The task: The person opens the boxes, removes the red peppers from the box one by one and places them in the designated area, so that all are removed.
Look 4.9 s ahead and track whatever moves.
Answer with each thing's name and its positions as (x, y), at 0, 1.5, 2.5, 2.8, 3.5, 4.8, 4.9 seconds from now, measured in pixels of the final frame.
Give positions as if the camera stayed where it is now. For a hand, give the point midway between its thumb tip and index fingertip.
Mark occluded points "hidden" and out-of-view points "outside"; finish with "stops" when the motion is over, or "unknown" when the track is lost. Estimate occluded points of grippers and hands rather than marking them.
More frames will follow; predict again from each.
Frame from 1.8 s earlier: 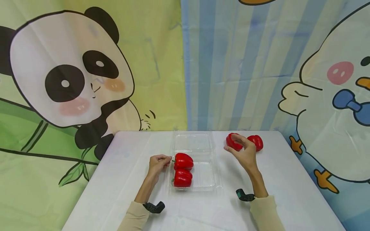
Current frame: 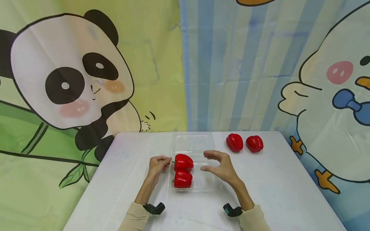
right hand: (201, 161) (186, 177) (182, 180) (182, 180) (182, 180) (186, 178) (186, 178)

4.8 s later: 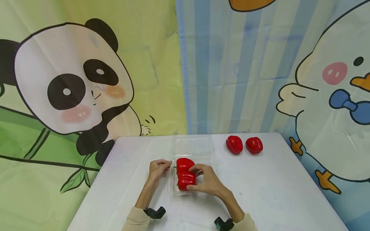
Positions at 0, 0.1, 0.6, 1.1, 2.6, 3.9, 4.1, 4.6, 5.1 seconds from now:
red bell pepper: (187, 182) (187, 181) (189, 179) (191, 177) (197, 170) (202, 167) (203, 166) (205, 165) (207, 164)
right hand: (186, 180) (186, 180) (188, 178) (190, 176) (197, 168) (202, 165) (203, 165) (206, 164) (208, 164)

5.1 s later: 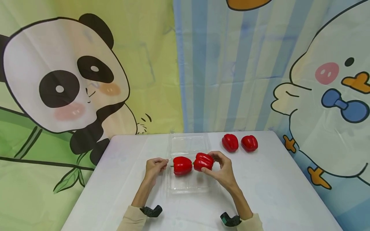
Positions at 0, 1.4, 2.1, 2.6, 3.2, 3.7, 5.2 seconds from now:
red bell pepper: (204, 162) (212, 160) (214, 158) (219, 156) (222, 156) (223, 156) (230, 157)
right hand: (204, 162) (214, 159) (216, 158) (221, 157) (224, 156) (225, 156) (232, 156)

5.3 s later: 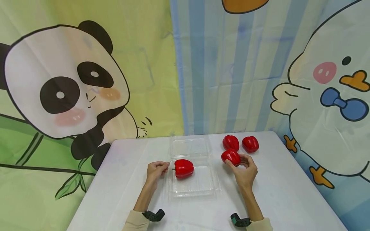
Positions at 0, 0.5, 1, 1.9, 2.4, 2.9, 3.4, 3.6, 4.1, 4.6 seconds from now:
red bell pepper: (231, 158) (234, 158) (236, 159) stops
right hand: (233, 157) (237, 158) (239, 159) (241, 160) stops

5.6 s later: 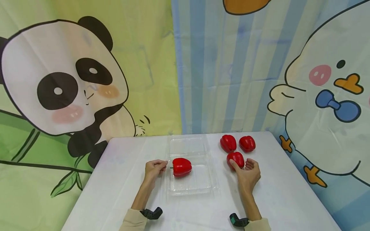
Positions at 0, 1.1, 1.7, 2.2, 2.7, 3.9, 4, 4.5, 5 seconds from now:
right hand: (240, 159) (229, 155) (214, 159) (205, 161) (199, 163) (192, 166) (192, 166) (190, 166) (188, 167)

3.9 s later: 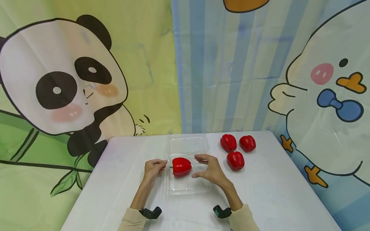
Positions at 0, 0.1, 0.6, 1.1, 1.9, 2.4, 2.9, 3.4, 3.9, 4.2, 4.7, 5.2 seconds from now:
right hand: (192, 166) (191, 166) (189, 166) (188, 167) (186, 166) (184, 166) (182, 167) (180, 169) (179, 170) (180, 169) (181, 168) (183, 164)

